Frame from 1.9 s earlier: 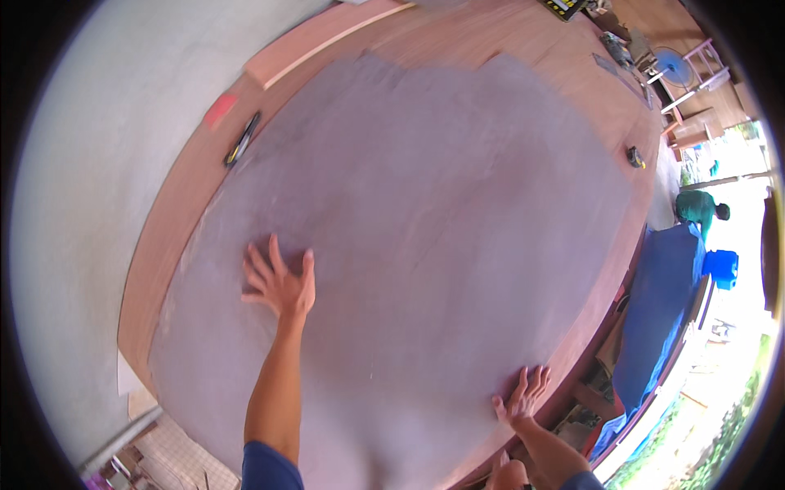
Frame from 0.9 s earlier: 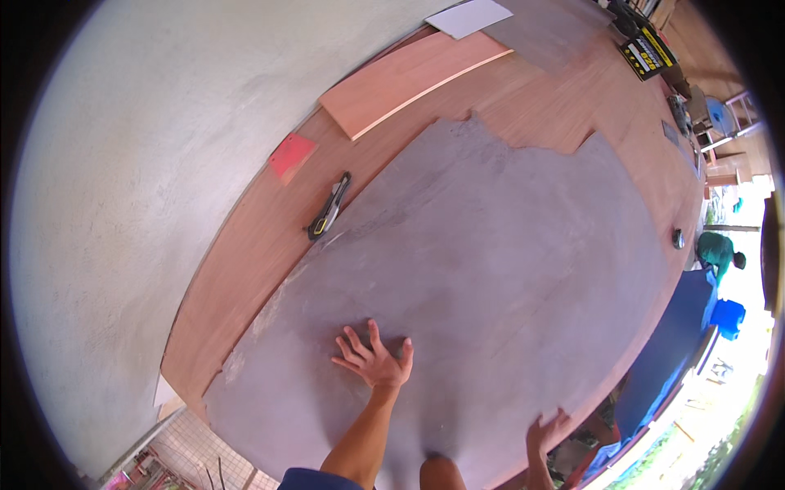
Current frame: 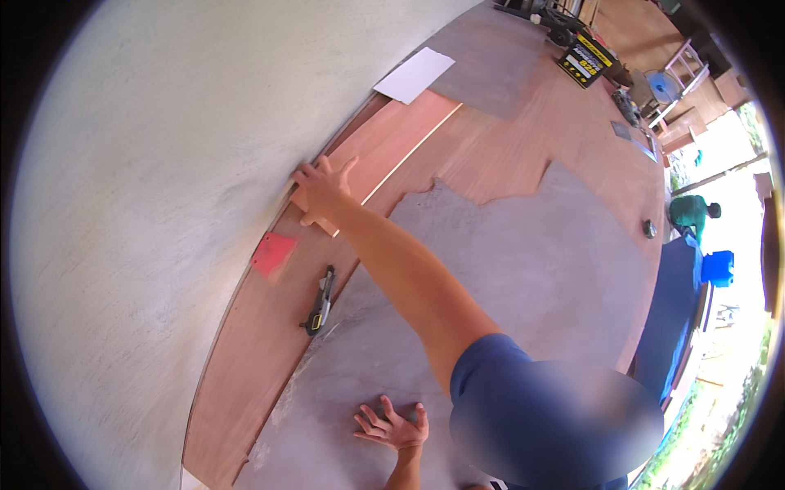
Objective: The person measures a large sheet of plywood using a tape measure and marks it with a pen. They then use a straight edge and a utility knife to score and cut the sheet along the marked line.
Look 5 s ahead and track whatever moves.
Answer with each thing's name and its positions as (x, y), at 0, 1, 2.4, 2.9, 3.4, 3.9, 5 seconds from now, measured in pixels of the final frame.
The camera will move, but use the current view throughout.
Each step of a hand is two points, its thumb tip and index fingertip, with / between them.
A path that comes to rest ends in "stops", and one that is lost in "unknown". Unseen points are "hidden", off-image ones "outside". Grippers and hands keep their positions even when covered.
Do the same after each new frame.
long reddish plywood plank: (390, 141) (572, 217) (558, 484) (478, 485) outside outside (485, 484)
left hand: (419, 405)/(380, 395) (412, 400)/(374, 393) (565, 468)/(564, 454) outside outside outside outside
right hand: (307, 226)/(300, 184) (556, 309)/(556, 264) outside outside outside outside unknown

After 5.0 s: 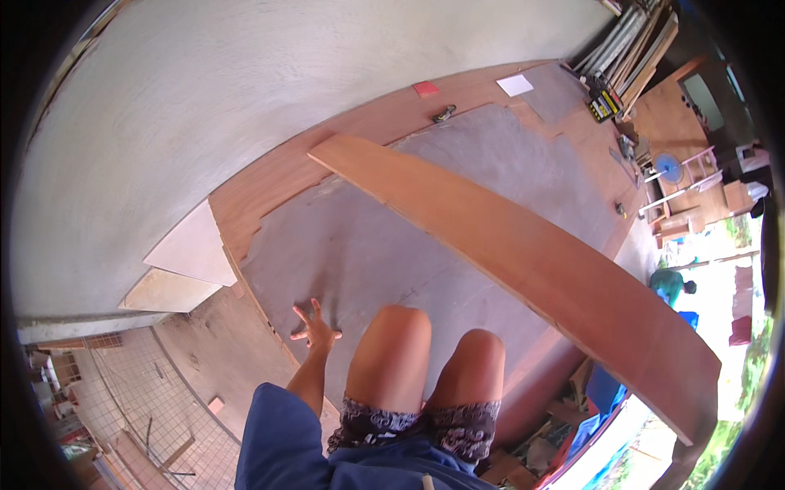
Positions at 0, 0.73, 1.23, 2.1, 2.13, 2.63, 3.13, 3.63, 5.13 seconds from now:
long reddish plywood plank: (515, 247) (404, 287) (392, 314) (387, 318) (386, 315) (386, 316) (390, 320) (414, 353) (417, 356)
left hand: (341, 335)/(312, 299) (343, 291)/(318, 281) (353, 273)/(349, 277) (361, 278)/(348, 292) (361, 277)/(349, 292) (360, 273)/(348, 290) (354, 271)/(344, 288) (334, 258)/(315, 269) (342, 260)/(321, 274)
right hand: (705, 419)/(705, 386) (540, 408)/(528, 411) (516, 423)/(506, 425) (497, 417)/(491, 423) (496, 417)/(491, 422) (496, 418)/(491, 422) (486, 420)/(485, 422) stops

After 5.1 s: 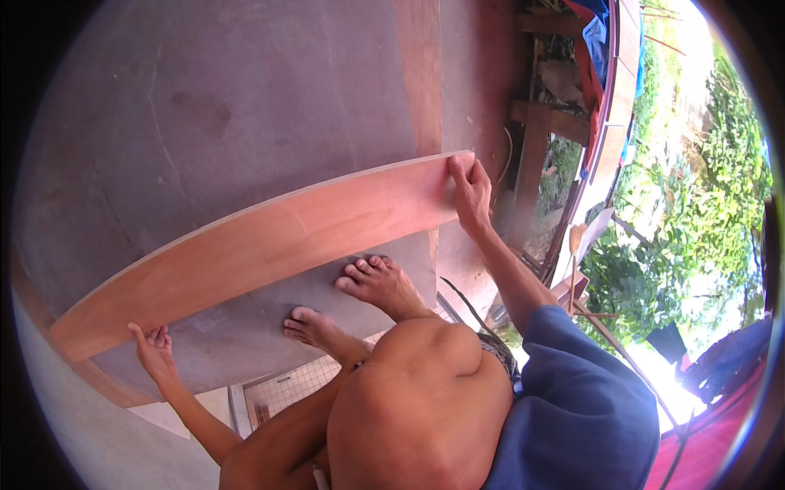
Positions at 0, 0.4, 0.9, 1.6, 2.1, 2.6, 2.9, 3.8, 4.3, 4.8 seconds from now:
long reddish plywood plank: (263, 243) (262, 242) (263, 241) (262, 241) (240, 249) (184, 274) stops
left hand: (128, 323)/(153, 320) (128, 323)/(151, 319) (128, 322)/(149, 319) (129, 325)/(151, 322) (133, 319)/(148, 312) (100, 299)/(109, 338) (91, 274)/(96, 320) (89, 279)/(94, 323) (88, 280)/(92, 321) (101, 298)/(99, 315)
right hand: (452, 158)/(453, 167) (452, 157)/(455, 169) (451, 157)/(453, 166) (450, 157)/(455, 166) (442, 145)/(446, 138) (441, 127)/(455, 125) (437, 127)/(451, 125) (435, 127)/(447, 137) stops

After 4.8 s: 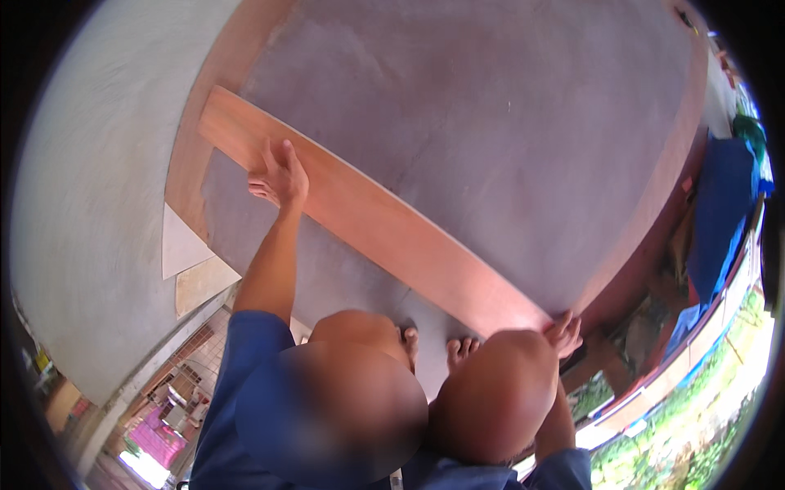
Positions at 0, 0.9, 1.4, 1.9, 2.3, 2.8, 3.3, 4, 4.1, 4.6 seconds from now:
long reddish plywood plank: (365, 220) (419, 249) (397, 237) (343, 202) (302, 168) stops
black and yellow utility knife: hidden hidden hidden hidden outside outside (322, 102) (313, 125) (313, 112) (278, 92)
left hand: (288, 145)/(262, 146) (276, 138)/(249, 140) (275, 141)/(250, 144) (297, 158)/(270, 156) (311, 160)/(285, 159) (310, 156)/(281, 146) (308, 152)/(283, 143) (252, 116)/(230, 117) stops
right hand: (569, 312)/(567, 318) (570, 319)/(571, 321) (570, 323)/(567, 323) (584, 312)/(594, 319) outside outside (327, 128)/(343, 106) (324, 151)/(333, 121) (324, 144)/(333, 119) (300, 97)/(312, 107)

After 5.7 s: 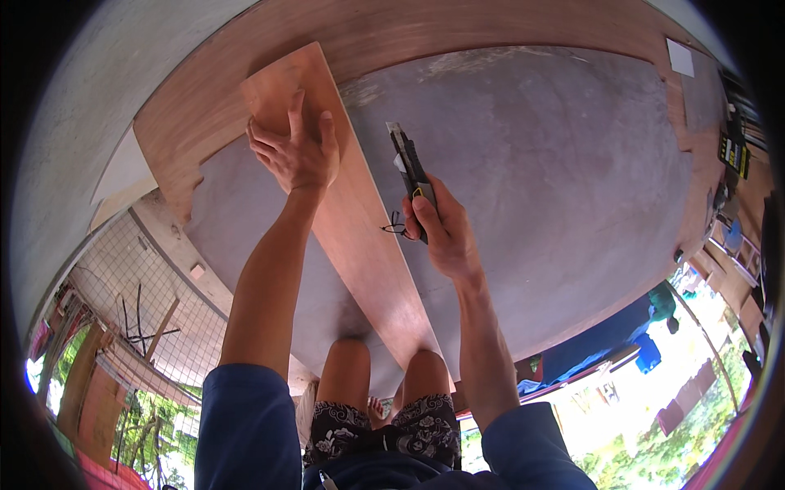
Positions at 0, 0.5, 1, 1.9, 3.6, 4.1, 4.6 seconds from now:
black and yellow utility knife: (413, 176) (414, 174) (371, 134) (347, 102) (437, 338) (447, 372) hidden
right hand: (418, 194)/(404, 179) (419, 193)/(406, 183) (368, 150)/(386, 152) (343, 133)/(362, 116) (439, 349)/(443, 346) (447, 380)/(452, 378) (456, 394)/(461, 389)

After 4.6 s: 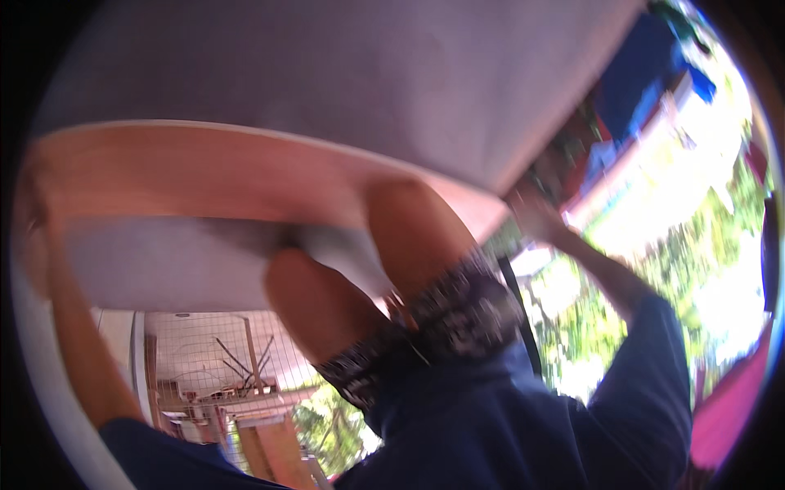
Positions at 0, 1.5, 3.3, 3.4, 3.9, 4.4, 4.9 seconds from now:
black and yellow utility knife: hidden (79, 104) (418, 99) (170, 60) hidden (84, 100) (117, 96)
right hand: (514, 210)/(516, 199) (106, 116)/(109, 99) (445, 141)/(459, 132) (172, 84)/(200, 68) (60, 124)/(76, 103) (72, 127)/(80, 112) (148, 106)/(152, 91)

